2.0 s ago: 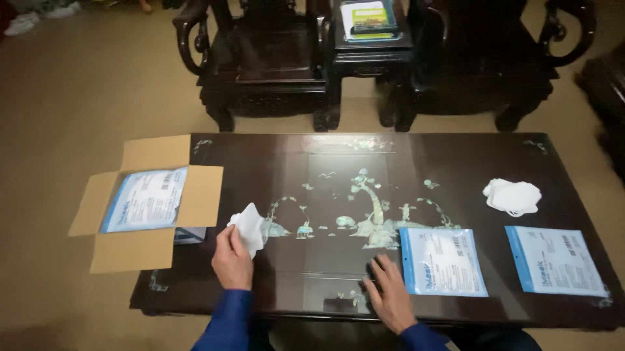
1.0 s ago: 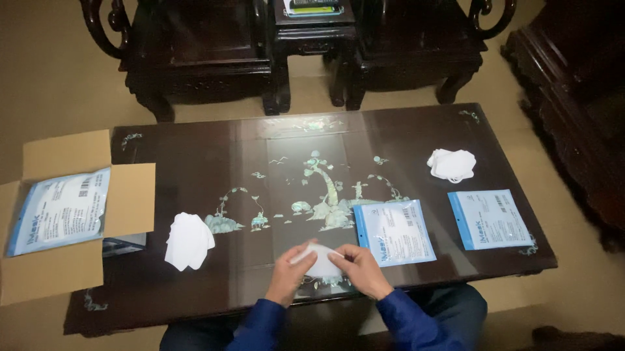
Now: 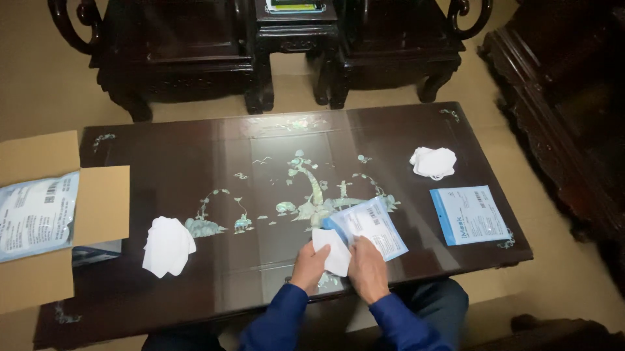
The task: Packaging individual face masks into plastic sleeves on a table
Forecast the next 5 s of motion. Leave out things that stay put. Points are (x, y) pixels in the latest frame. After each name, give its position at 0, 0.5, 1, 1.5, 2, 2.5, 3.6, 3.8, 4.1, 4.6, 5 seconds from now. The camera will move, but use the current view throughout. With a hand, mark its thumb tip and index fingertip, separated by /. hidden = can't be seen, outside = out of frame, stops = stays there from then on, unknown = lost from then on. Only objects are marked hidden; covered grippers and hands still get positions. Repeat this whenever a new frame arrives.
blue and white plastic sleeve: (365, 232) (354, 237) (336, 245) (336, 244) (360, 232) (374, 228) (374, 228) (374, 228) (374, 228) (374, 228) (362, 229)
white folded face mask: hidden hidden hidden hidden hidden (173, 235) (298, 260) (297, 264) (299, 263) (304, 257) (331, 248)
left hand: (328, 246)/(332, 245) (323, 236)/(335, 239) (326, 244)/(325, 237) (321, 248)/(306, 234) (282, 250)/(274, 235) (184, 243)/(164, 238) (286, 258)/(277, 240) (290, 263)/(287, 248) (294, 263)/(294, 262) (298, 253)/(300, 253) (325, 241)/(328, 236)
right hand: (353, 249)/(354, 251) (341, 256)/(344, 259) (359, 236)/(366, 225) (328, 250)/(333, 228) (348, 238)/(357, 217) (322, 260)/(325, 235) (309, 255)/(321, 259) (306, 260)/(307, 253) (304, 263)/(305, 262) (345, 240)/(361, 230) (347, 249)/(352, 246)

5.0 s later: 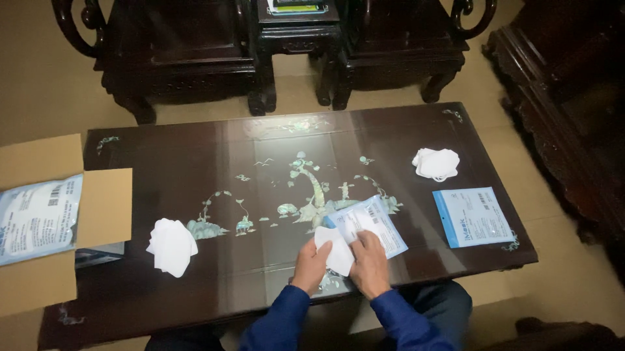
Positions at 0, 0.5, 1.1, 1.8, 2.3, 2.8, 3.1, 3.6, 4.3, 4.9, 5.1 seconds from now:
blue and white plastic sleeve: (365, 231) (356, 238) (335, 247) (334, 248) (381, 232) (380, 231) (380, 231) (380, 231) (380, 231) (367, 232) (365, 232)
white folded face mask: hidden hidden hidden hidden hidden (176, 239) (173, 240) (292, 259) (305, 256) (334, 246) (335, 250)
left hand: (328, 244)/(331, 238) (333, 243)/(324, 258) (326, 248)/(326, 245) (317, 255)/(311, 235) (303, 254)/(298, 238) (196, 247)/(175, 239) (171, 251)/(169, 244) (290, 270)/(274, 254) (304, 254)/(305, 253) (330, 244)/(333, 244) (332, 249)/(332, 254)
right hand: (350, 251)/(356, 248) (346, 252)/(349, 250) (361, 239)/(369, 228) (326, 251)/(329, 231) (372, 236)/(375, 216) (317, 268)/(319, 246) (316, 268)/(317, 248) (305, 256)/(318, 257) (323, 252)/(324, 253) (351, 253)/(353, 246) (353, 246)/(357, 243)

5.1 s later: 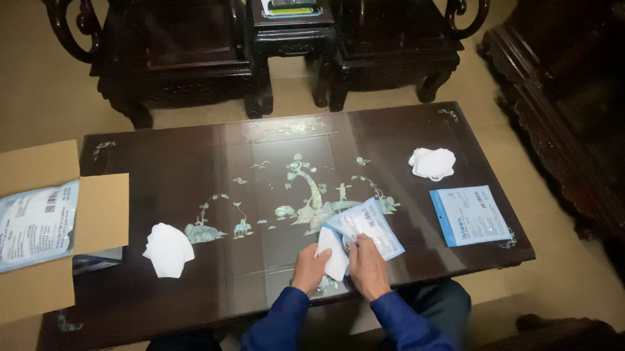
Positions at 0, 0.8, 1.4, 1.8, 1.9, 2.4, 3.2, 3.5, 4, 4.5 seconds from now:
blue and white plastic sleeve: (362, 233) (334, 247) (335, 255) (340, 248) (354, 240) (373, 234) stops
white folded face mask: hidden hidden hidden hidden hidden (167, 246) (172, 250) (240, 241) (304, 273) (296, 263)
left hand: (330, 251)/(331, 255) (323, 248)/(328, 243) (323, 251)/(306, 238) (308, 255)/(301, 234) (301, 257)/(292, 236) (199, 241)/(179, 234) (169, 261)/(163, 255) (234, 255)/(222, 246) (300, 272)/(297, 259) (295, 260)/(299, 252)
right hand: (351, 247)/(354, 244) (360, 245)/(373, 233) (335, 248)/(343, 227) (332, 249)/(338, 225) (345, 242)/(348, 220) (320, 268)/(319, 245) (322, 269)/(324, 249) (305, 260)/(307, 256) (312, 267)/(325, 270) (314, 260)/(320, 261)

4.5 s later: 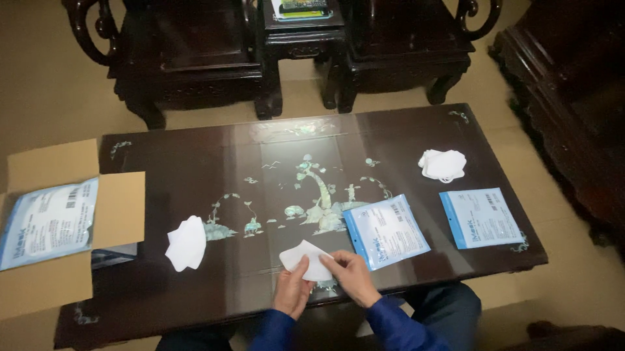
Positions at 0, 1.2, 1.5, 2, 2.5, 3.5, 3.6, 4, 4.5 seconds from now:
blue and white plastic sleeve: (386, 232) (365, 242) (346, 249) (346, 246) (349, 245) (382, 234) stops
white folded face mask: (308, 260) (339, 249) hidden hidden hidden hidden hidden hidden hidden
white folded face mask: (186, 244) (186, 244) (186, 244) (186, 244) (186, 244) (189, 241) (190, 242) (187, 243) (266, 250)
left hand: (306, 258)/(310, 250) (336, 238)/(350, 252) (339, 249)/(344, 243) (329, 245)/(313, 257) (328, 252)/(322, 232) (191, 248)/(175, 236) (188, 249)/(176, 238) (185, 250)/(175, 243) (255, 254)/(259, 248)
right hand: (325, 258)/(330, 259) (351, 260)/(356, 262) (358, 256)/(368, 241) (368, 234)/(378, 218) (339, 248)/(346, 225) (322, 272)/(323, 255) (322, 272)/(322, 255) (321, 272)/(324, 254) (309, 267)/(310, 251)

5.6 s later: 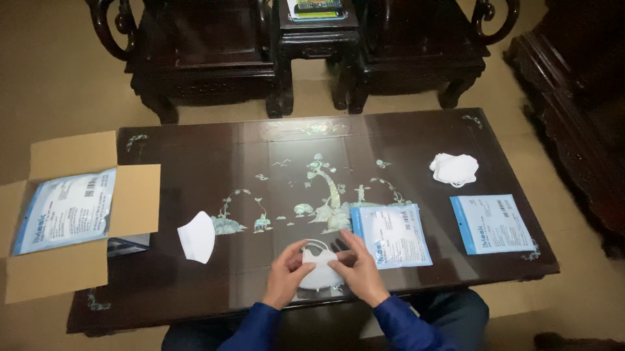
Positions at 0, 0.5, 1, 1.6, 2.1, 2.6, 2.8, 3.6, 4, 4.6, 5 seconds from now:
blue and white plastic sleeve: (391, 236) (391, 236) (393, 236) (382, 236) (366, 241) (352, 247) (352, 248) (390, 238) stops
white folded face mask: (319, 268) (324, 273) (320, 262) (351, 256) hidden hidden hidden hidden hidden hidden hidden
white folded face mask: (197, 238) (197, 238) (197, 238) (197, 238) (197, 238) (197, 238) (197, 238) (197, 238) (201, 233) (300, 258) (324, 271)
left hand: (313, 266)/(309, 246) (320, 269)/(317, 272) (314, 251)/(316, 250) (348, 245)/(346, 255) (344, 238)/(355, 242) (338, 243)/(338, 247) (340, 243)/(327, 256) (271, 246)/(262, 235) (219, 239)/(206, 241) (308, 270)/(303, 259) (318, 275)/(317, 262)
right hand: (331, 263)/(339, 233) (330, 267)/(333, 271) (362, 246)/(379, 233) (374, 248)/(376, 242) (354, 262)/(358, 265) (376, 244)/(380, 233) (373, 243)/(381, 226) (378, 245)/(385, 221) (319, 281)/(320, 259) (317, 259)/(326, 255) (332, 264)/(339, 262)

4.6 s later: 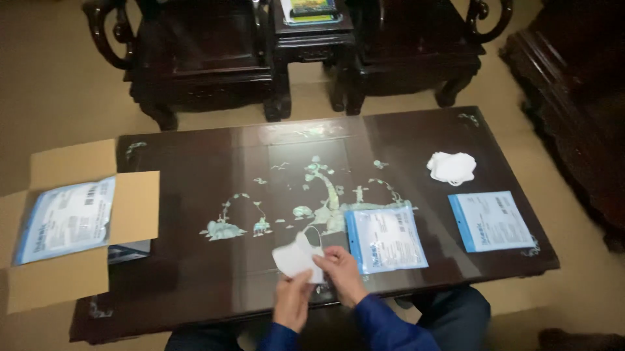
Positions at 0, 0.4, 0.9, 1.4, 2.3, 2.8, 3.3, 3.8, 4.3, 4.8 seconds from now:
blue and white plastic sleeve: (386, 239) (386, 239) (386, 239) (387, 235) (380, 238) (363, 246) (347, 249) (336, 247) stops
white folded face mask: (299, 258) (322, 271) (315, 259) (349, 243) (352, 247) hidden hidden hidden hidden hidden
left hand: (307, 271)/(302, 260) (317, 275)/(316, 262) (313, 257)/(317, 253) (345, 238)/(346, 236) (354, 244)/(356, 250) (355, 248)/(359, 244) (333, 247)/(334, 247) (330, 253)/(319, 229) (337, 258)/(326, 232) (324, 251)/(316, 247)
right hand: (315, 259)/(325, 255) (330, 264)/(337, 261) (338, 260)/(343, 256) (370, 251)/(373, 250) (367, 258)/(368, 257) (359, 264)/(367, 265) (362, 256)/(361, 249) (345, 250)/(354, 225) (353, 245)/(369, 227) (359, 248)/(368, 232)

